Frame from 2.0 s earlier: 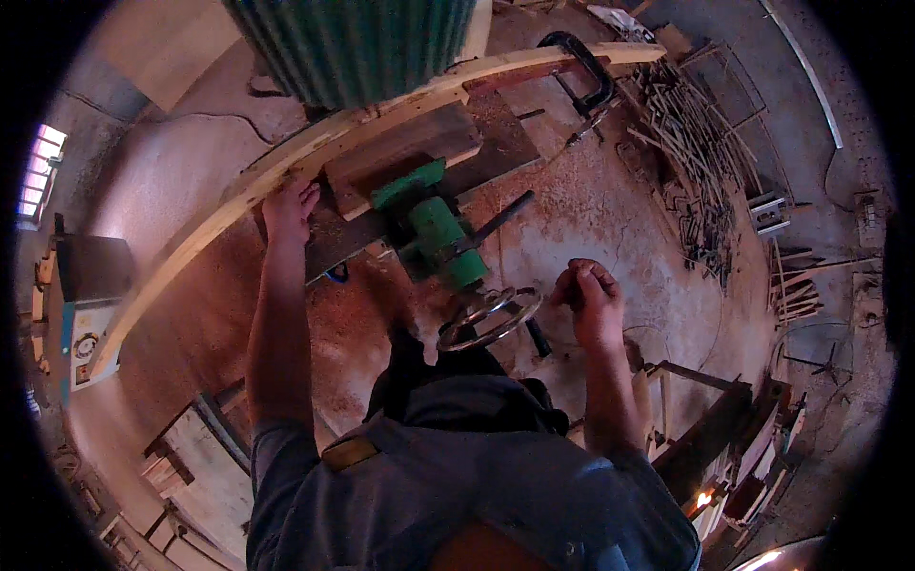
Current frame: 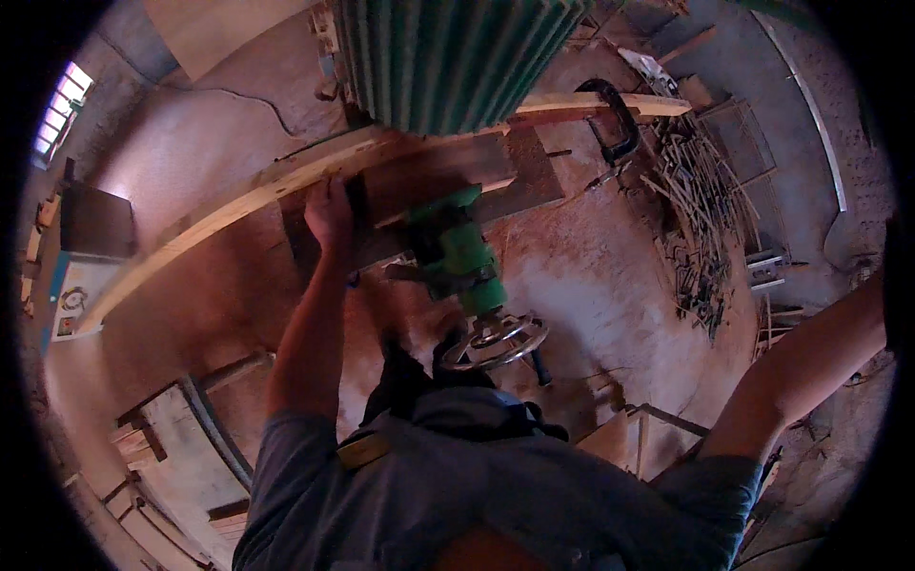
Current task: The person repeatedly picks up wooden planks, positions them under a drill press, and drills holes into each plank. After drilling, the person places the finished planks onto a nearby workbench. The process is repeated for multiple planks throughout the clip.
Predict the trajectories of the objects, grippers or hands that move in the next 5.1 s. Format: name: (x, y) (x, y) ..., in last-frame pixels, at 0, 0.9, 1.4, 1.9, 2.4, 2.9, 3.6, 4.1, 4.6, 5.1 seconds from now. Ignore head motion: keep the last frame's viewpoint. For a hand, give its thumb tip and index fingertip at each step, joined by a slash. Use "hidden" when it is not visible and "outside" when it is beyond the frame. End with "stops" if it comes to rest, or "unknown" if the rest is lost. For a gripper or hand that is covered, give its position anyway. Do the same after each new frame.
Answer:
wooden plank with holes: (415, 141) (415, 143) (415, 144) (414, 148) (413, 146) (420, 140) (411, 145) (266, 204) (232, 389) (236, 473)
green feed lever with white handle: hidden hidden (804, 218) (749, 250) (725, 258) hidden hidden hidden hidden hidden
black vise locking lever: (426, 274) (426, 274) (426, 274) (426, 274) (426, 274) (426, 274) (532, 259) (521, 256) stops
left hand: (336, 180)/(331, 174) (339, 180)/(336, 176) (339, 180)/(335, 173) (338, 178)/(335, 174) (340, 178)/(337, 173) (345, 174)/(341, 174) (347, 171)/(348, 173) (206, 232)/(214, 226) (182, 380)/(190, 361) (244, 433)/(246, 428)

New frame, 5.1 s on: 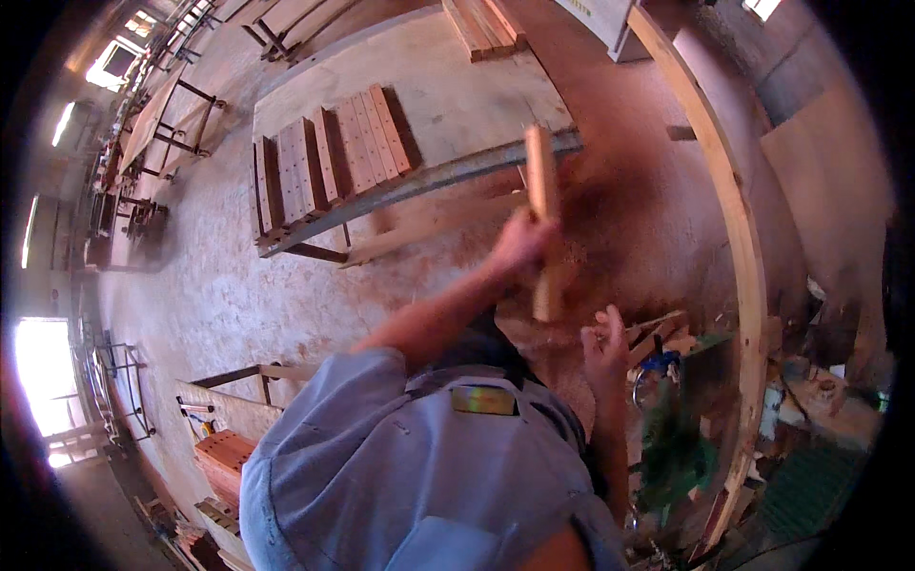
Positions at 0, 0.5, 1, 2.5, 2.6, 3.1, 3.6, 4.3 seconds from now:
wooden plank with holes: (543, 221) (336, 132) (331, 121) (351, 132) (351, 132) hidden hidden hidden
wooden plank with holes: hidden hidden hidden (593, 116) (611, 153) (685, 360) (738, 335) (732, 405)
left hand: (553, 225)/(548, 222) (346, 151)/(335, 157) (344, 151)/(328, 151) (610, 189)/(606, 183) (622, 208)/(619, 203) (676, 231)/(683, 244) (733, 258)/(734, 261) (737, 336)/(729, 334)
right hand: (587, 329)/(604, 311) (616, 299)/(614, 299) (608, 254)/(606, 255) (604, 196)/(623, 174) (638, 248)/(649, 236) (681, 464)/(688, 451) (615, 564)/(617, 554) (613, 552)/(615, 545)

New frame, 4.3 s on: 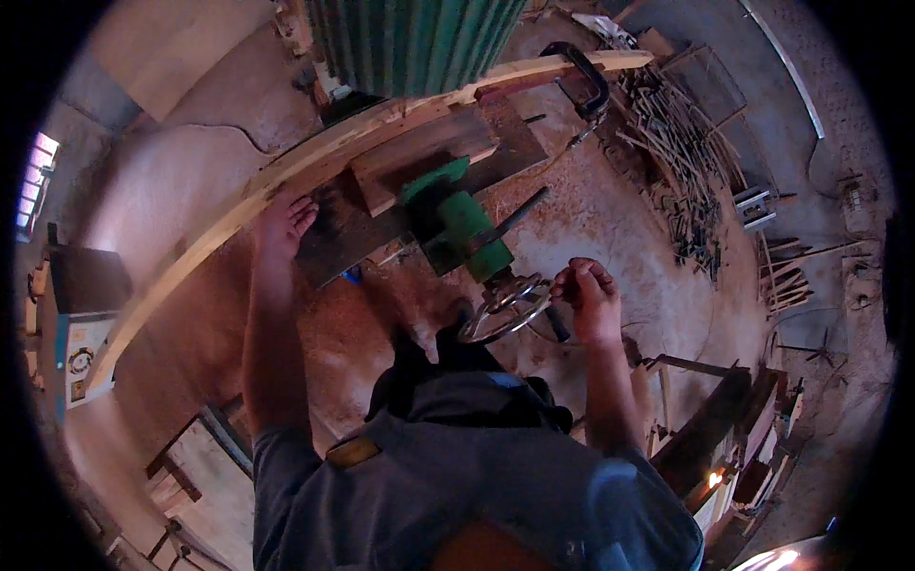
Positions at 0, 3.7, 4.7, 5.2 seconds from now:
wooden plank with holes: (369, 138) (388, 136) stops
green feed lever with white handle: hidden hidden (721, 191) (740, 178)
left hand: (284, 189)/(290, 189) (317, 181)/(315, 173) (316, 179)/(320, 177) (318, 176)/(323, 179)

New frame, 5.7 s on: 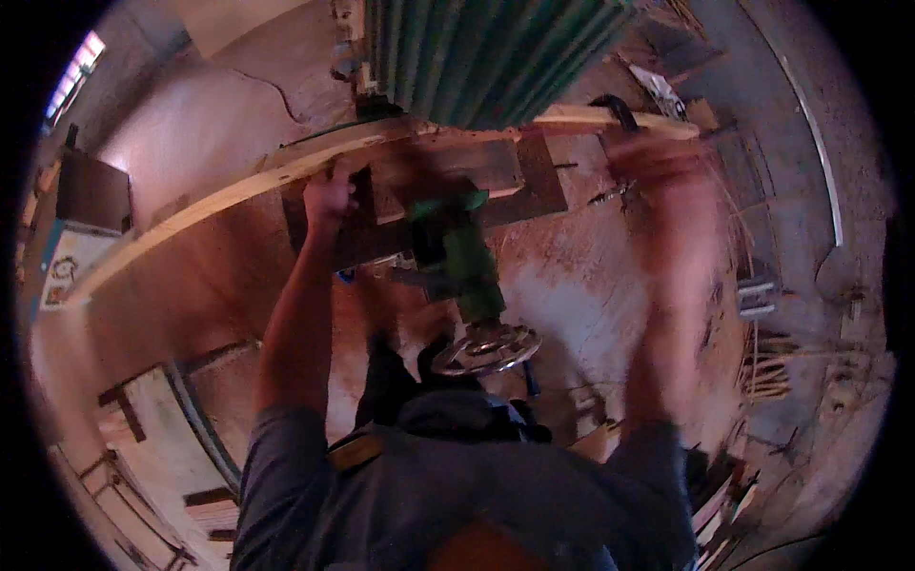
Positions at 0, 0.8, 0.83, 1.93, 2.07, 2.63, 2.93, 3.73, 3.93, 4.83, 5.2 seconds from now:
wooden plank with holes: (417, 138) (333, 164) (319, 170) (236, 404) (225, 441) (233, 528) (227, 530) (225, 526) (225, 526) hidden hidden
wooden plank with holes: hidden hidden hidden (124, 431) (124, 431) (124, 431) (124, 431) (124, 431) (124, 435) (205, 418) (271, 334)
left hand: (344, 159)/(344, 169) (257, 197)/(258, 192) (238, 200)/(242, 195) (251, 394)/(256, 385) (232, 435)/(234, 431) (236, 523)/(241, 530) (226, 516)/(227, 527) (145, 421)/(148, 419) (143, 434)/(144, 430) (167, 426)/(166, 405) (166, 355)/(172, 332)
right hand: (658, 177)/(636, 137) (627, 288)/(617, 287) (627, 289)/(617, 289) (305, 401)/(292, 372) (306, 379)/(295, 361) (264, 368)/(271, 361) (254, 349)/(257, 339) (310, 365)/(319, 358) (306, 360)/(313, 353) (263, 428)/(249, 399) (416, 374)/(410, 351)

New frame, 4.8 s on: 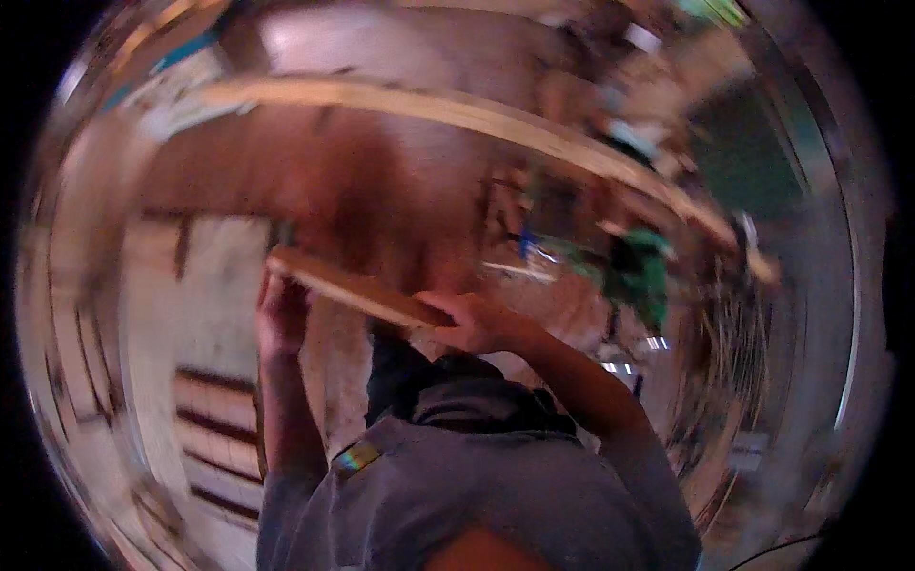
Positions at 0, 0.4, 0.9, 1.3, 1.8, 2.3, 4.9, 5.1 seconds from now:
wooden plank with holes: (357, 290) (466, 256) (548, 156) (609, 180) (622, 188) (631, 189) stops
black vise locking lever: (675, 302) (675, 302) (675, 302) (675, 302) (675, 302) (675, 301) (643, 275) (643, 275)
left hand: (277, 274)/(288, 253) (379, 200)/(390, 187) (483, 133)/(482, 129) (551, 153)/(542, 156) (563, 164)/(555, 166) (579, 171)/(569, 175) (571, 182)/(573, 171) (574, 184)/(575, 173)
right hand: (432, 331)/(424, 298) (610, 337)/(605, 320) (665, 366)/(661, 357) (667, 359)/(663, 351) (691, 329)/(685, 323) (707, 294)/(693, 286) unknown

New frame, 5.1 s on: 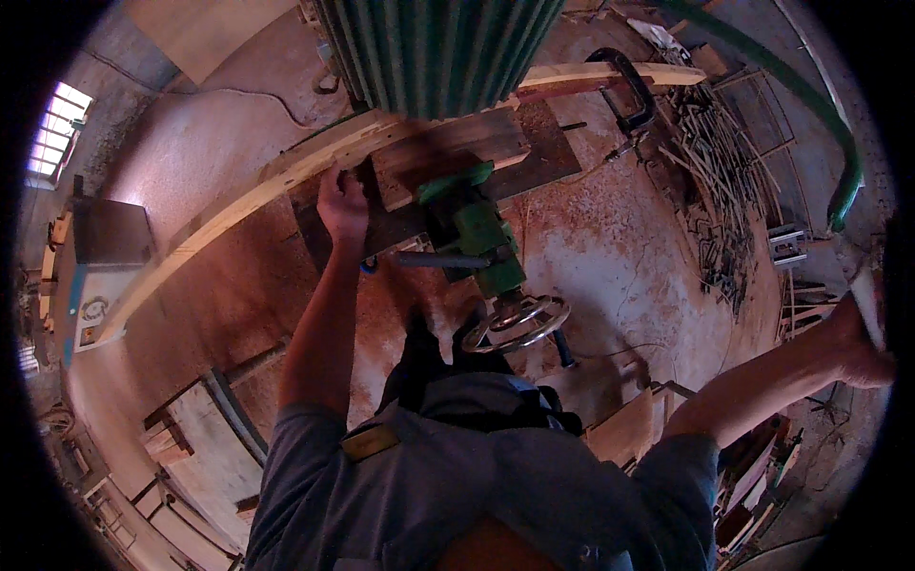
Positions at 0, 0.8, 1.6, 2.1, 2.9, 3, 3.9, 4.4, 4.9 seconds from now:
wooden plank with holes: (422, 126) (414, 128) (409, 131) (423, 120) (424, 129) (415, 133) (246, 363) (259, 438) (283, 524)
green feed lever with white handle: (851, 174) (790, 223) (739, 237) hidden hidden hidden hidden hidden hidden
black vise locking lever: (437, 260) (437, 260) (437, 260) (437, 260) (554, 246) (562, 240) hidden hidden hidden
left hand: (348, 178)/(343, 165) (349, 177)/(339, 161) (345, 177)/(335, 163) (346, 156)/(353, 164) (363, 153)/(371, 159) (359, 153)/(369, 157) (184, 391)/(180, 363) (255, 432)/(259, 426) (281, 521)/(288, 526)

